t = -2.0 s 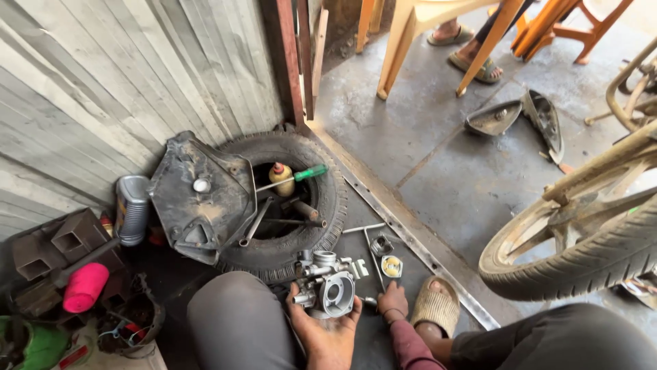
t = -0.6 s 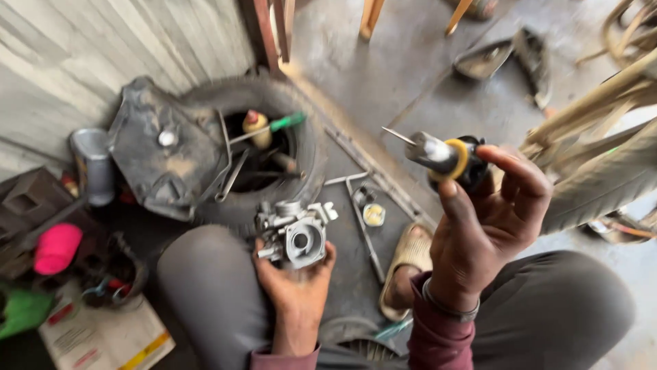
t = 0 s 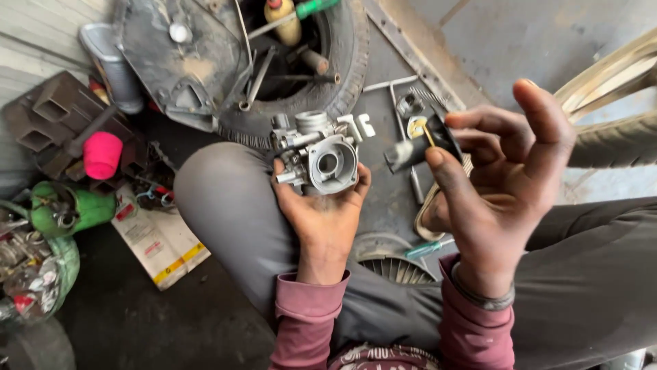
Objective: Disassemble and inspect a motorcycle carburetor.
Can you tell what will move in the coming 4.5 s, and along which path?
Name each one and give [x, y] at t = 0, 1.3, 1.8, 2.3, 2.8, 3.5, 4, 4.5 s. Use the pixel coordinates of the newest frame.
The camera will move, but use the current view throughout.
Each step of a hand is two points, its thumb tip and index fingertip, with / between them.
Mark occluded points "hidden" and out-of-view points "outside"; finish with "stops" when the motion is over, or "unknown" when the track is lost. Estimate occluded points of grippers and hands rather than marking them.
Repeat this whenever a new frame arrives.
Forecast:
silver carburetor body: [320, 155] [323, 152] [317, 157] [315, 157] [343, 157] [369, 172] [354, 171] [338, 163]
black diaphragm slide with needle: [423, 147] [341, 170] [341, 173] [335, 173] [382, 176] [392, 192] [382, 192] [363, 184]
left hand: [277, 161]/[312, 139] [282, 165]/[316, 147] [287, 168]/[307, 143] [284, 168]/[306, 146] [302, 168]/[331, 151] [330, 172]/[357, 161] [319, 166]/[345, 154] [305, 162]/[332, 149]
right hand: [437, 154]/[520, 98] [350, 189]/[354, 157] [357, 184]/[341, 155] [346, 187]/[346, 162] [453, 197]/[455, 121] [416, 199]/[403, 113] [431, 247]/[413, 137] [377, 247]/[376, 143]

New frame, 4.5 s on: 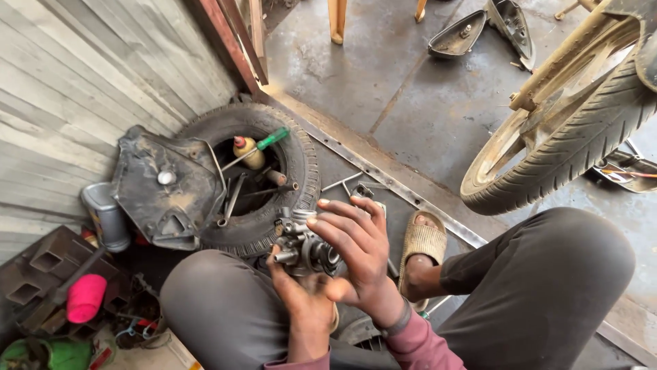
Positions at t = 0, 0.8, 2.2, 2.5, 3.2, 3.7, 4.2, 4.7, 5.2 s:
silver carburetor body: [302, 244] [295, 243] [352, 233] [353, 239] [347, 207] [344, 196] [354, 193] [362, 200] [314, 222]
left hand: [273, 249]/[294, 234] [277, 248]/[297, 229] [365, 276]/[313, 243] [371, 285]/[304, 245] [361, 249]/[329, 226] [361, 230]/[319, 207] [366, 230]/[327, 207] [377, 242]/[327, 218] [285, 248]/[298, 223]
right hand: [322, 288]/[311, 216] [298, 260]/[294, 202] [389, 220]/[351, 199] [380, 223]/[341, 224] [323, 253]/[312, 229] [338, 239]/[326, 222] [368, 232]/[353, 221] [369, 198]/[350, 194] [357, 203]/[347, 208]

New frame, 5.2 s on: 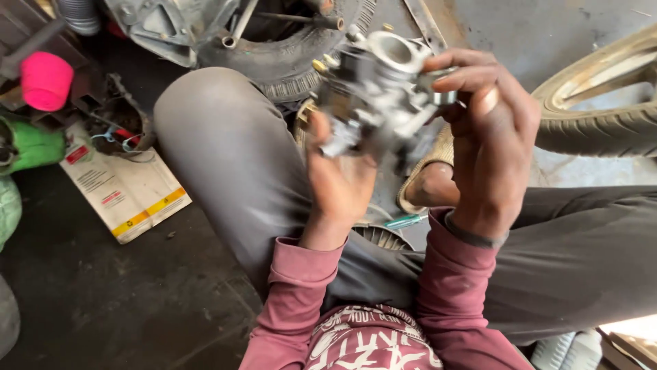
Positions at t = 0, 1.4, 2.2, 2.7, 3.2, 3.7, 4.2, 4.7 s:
silver carburetor body: [378, 95] [326, 80] [189, 104] [204, 129] [236, 124] [244, 115] [243, 119] [298, 98]
black diaphragm slide with needle: hidden [409, 141] [361, 172] [331, 188] [318, 177] [329, 170] [321, 159] hidden
left hand: [321, 117]/[342, 90] [277, 140]/[246, 38] [110, 173]/[125, 96] [117, 200]/[142, 121] [135, 184]/[208, 81] [166, 192]/[180, 125] [169, 168]/[216, 119] [304, 203]/[233, 132]
right hand: [485, 85]/[444, 90] [365, 161]/[384, 138] [332, 199]/[366, 176] [315, 210]/[334, 189] [321, 192]/[333, 174] [321, 184]/[340, 170] [314, 187]/[321, 157] [363, 139]/[355, 113]

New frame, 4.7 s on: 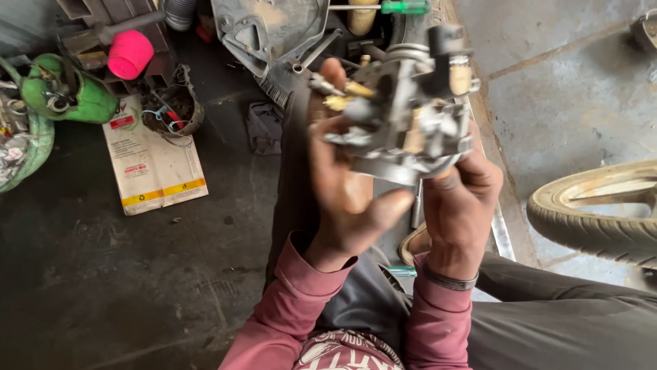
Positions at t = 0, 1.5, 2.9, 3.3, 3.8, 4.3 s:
silver carburetor body: [402, 111] [428, 95] [398, 127] [428, 153] [449, 160] [450, 175]
black diaphragm slide with needle: hidden [492, 132] [457, 190] [471, 212] hidden hidden
left hand: [390, 191]/[347, 119] [419, 150]/[373, 103] [339, 138]/[348, 140] [370, 160]/[377, 147] [405, 186]/[395, 164] [407, 198]/[399, 174]
right hand: [434, 162]/[433, 140] [487, 148]/[472, 141] [463, 172]/[484, 147] [453, 169]/[476, 159] [460, 165]/[478, 154] [440, 150]/[474, 129]

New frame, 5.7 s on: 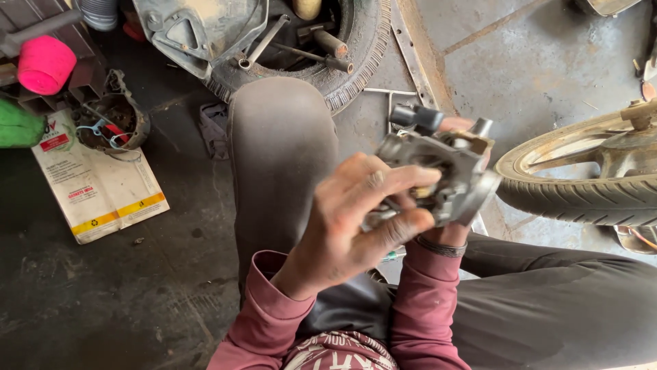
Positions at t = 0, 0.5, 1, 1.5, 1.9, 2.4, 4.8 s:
silver carburetor body: [439, 173] [439, 172] [444, 177] [434, 188] [425, 193] [408, 205] [545, 66]
black diaphragm slide with needle: hidden hidden hidden hidden [490, 211] [495, 226] hidden
left hand: [439, 238]/[431, 177] [389, 186]/[394, 161] [377, 172]/[373, 152] [405, 219]/[397, 151] [411, 260]/[392, 156] [373, 273]/[371, 162] [463, 129]/[468, 18]
right hand: [478, 184]/[451, 151] [448, 160]/[454, 157] [451, 174]/[467, 165] [444, 177]/[462, 164] [446, 191]/[459, 167] [473, 212]/[483, 161] [534, 121]/[566, 82]

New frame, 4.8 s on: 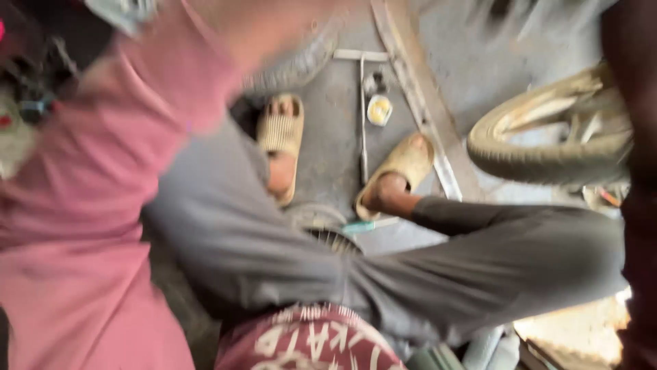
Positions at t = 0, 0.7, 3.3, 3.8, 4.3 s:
silver carburetor body: [534, 14] [457, 93] hidden hidden [305, 70]
black diaphragm slide with needle: hidden hidden [524, 149] [544, 159] [556, 141]
left hand: [441, 94]/outside [455, 117]/[478, 4] unknown
right hand: [520, 81]/[557, 34] [476, 125]/[481, 65] [505, 148]/[559, 43] [514, 166]/[610, 35] [525, 160]/[620, 26]

